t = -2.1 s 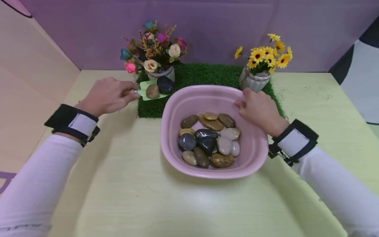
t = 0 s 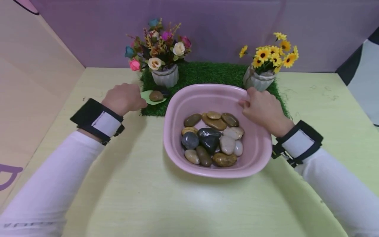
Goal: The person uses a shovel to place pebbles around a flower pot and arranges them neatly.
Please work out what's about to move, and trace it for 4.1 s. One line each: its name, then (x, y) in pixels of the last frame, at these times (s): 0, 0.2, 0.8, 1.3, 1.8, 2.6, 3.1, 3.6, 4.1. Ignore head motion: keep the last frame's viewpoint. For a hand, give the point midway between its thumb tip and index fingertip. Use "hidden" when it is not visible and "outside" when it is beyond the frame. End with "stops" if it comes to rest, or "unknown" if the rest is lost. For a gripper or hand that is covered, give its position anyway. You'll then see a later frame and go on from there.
small light green shovel: (149, 97) (150, 97) (147, 102) (139, 104) (126, 80) (195, 106) (197, 124) (210, 130) (212, 130)
left hand: (140, 105) (140, 100) (132, 100) (124, 106) (115, 89) (179, 107) (184, 122) (200, 133) (199, 143)

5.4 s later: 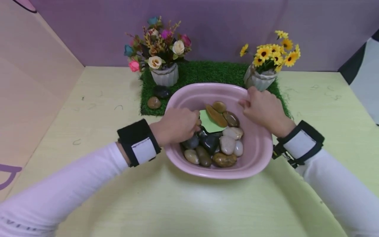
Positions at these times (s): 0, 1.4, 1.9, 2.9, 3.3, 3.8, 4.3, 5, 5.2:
small light green shovel: (209, 121) (217, 127) (219, 126) (220, 134) (222, 136) (226, 134) (224, 131) (210, 107) (204, 98)
long flat ochre pebble: (216, 116) (227, 127) (229, 126) (230, 136) (232, 139) (237, 135) (236, 132) (222, 106) (215, 97)
oval brown pebble: (231, 119) (240, 124) (243, 123) (244, 134) (247, 135) (253, 130) (254, 126) (240, 98) (233, 89)
left hand: (199, 126) (201, 130) (202, 128) (208, 133) (209, 134) (211, 134) (207, 129) (193, 108) (188, 101)

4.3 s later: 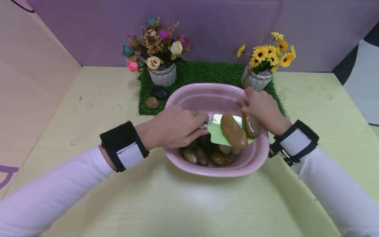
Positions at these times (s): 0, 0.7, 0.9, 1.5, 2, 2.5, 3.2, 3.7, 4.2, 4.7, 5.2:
small light green shovel: (222, 130) (208, 107) (202, 98) (168, 75) (159, 81) (151, 86) (147, 95) (146, 97) (148, 96) (148, 95) (140, 89)
long flat ochre pebble: (233, 131) (219, 106) (213, 96) (176, 73) (167, 78) (158, 82) (154, 93) (153, 95) (159, 95) stops
oval brown pebble: (251, 125) (237, 98) (230, 89) (190, 63) (179, 69) (170, 74) (165, 86) (164, 89) (170, 88) stops
left hand: (205, 129) (192, 108) (186, 100) (155, 81) (144, 86) (138, 91) (135, 101) (134, 102) (134, 101) (132, 99) (121, 94)

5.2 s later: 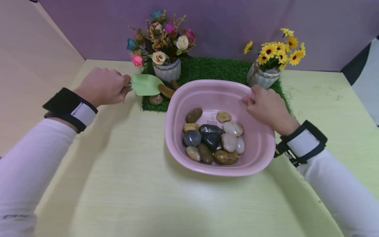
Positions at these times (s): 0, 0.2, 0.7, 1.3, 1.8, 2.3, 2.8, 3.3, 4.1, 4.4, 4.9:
small light green shovel: (144, 85) (139, 83) (135, 62) (195, 85) (205, 109) (206, 111) (208, 115) (210, 124) (210, 129) (210, 132) (216, 129)
dark gray veined oval pebble: (211, 129) (211, 129) (211, 129) (211, 129) (211, 129) (211, 129) (213, 130) (220, 131) (217, 137) (216, 139) (223, 134)
broad gray-brown pebble: (205, 153) (205, 153) (205, 153) (205, 153) (205, 153) (205, 153) (205, 153) (205, 153) (223, 153) (220, 155) (232, 150)
left hand: (125, 89) (120, 87) (114, 68) (175, 84) (194, 100) (197, 97) (201, 102) (203, 114) (201, 126) (203, 126) (208, 124)

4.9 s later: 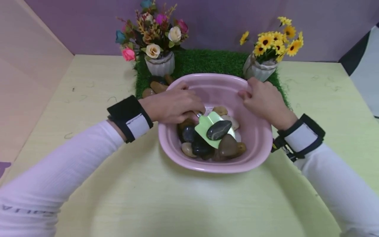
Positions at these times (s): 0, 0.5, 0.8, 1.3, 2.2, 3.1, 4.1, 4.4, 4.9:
small light green shovel: (211, 126) (217, 123) (218, 129) (224, 128) (223, 125) (216, 117) (170, 75) (160, 72) (143, 71)
dark gray veined oval pebble: (219, 130) (225, 123) (226, 125) (230, 123) (230, 122) (221, 116) (176, 73) (166, 70) (150, 68)
broad gray-brown pebble: (228, 146) (241, 136) (244, 137) (252, 133) (250, 132) (242, 122) (197, 73) (185, 68) (166, 65)
left hand: (203, 120) (204, 119) (204, 125) (205, 125) (204, 122) (196, 115) (149, 81) (138, 81) (124, 78)

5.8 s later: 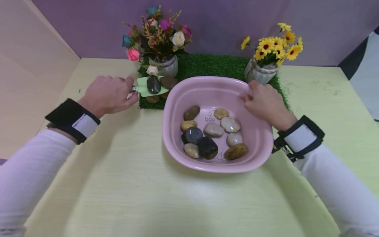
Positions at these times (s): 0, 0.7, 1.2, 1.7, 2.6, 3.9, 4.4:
small light green shovel: (148, 86) (150, 87) (154, 89) (157, 90) (160, 88) (131, 86) (153, 90)
dark gray veined oval pebble: (153, 84) (156, 85) (161, 87) (164, 87) hidden hidden hidden
left hand: (131, 92) (135, 93) (140, 94) (143, 95) (143, 93) (114, 89) (136, 95)

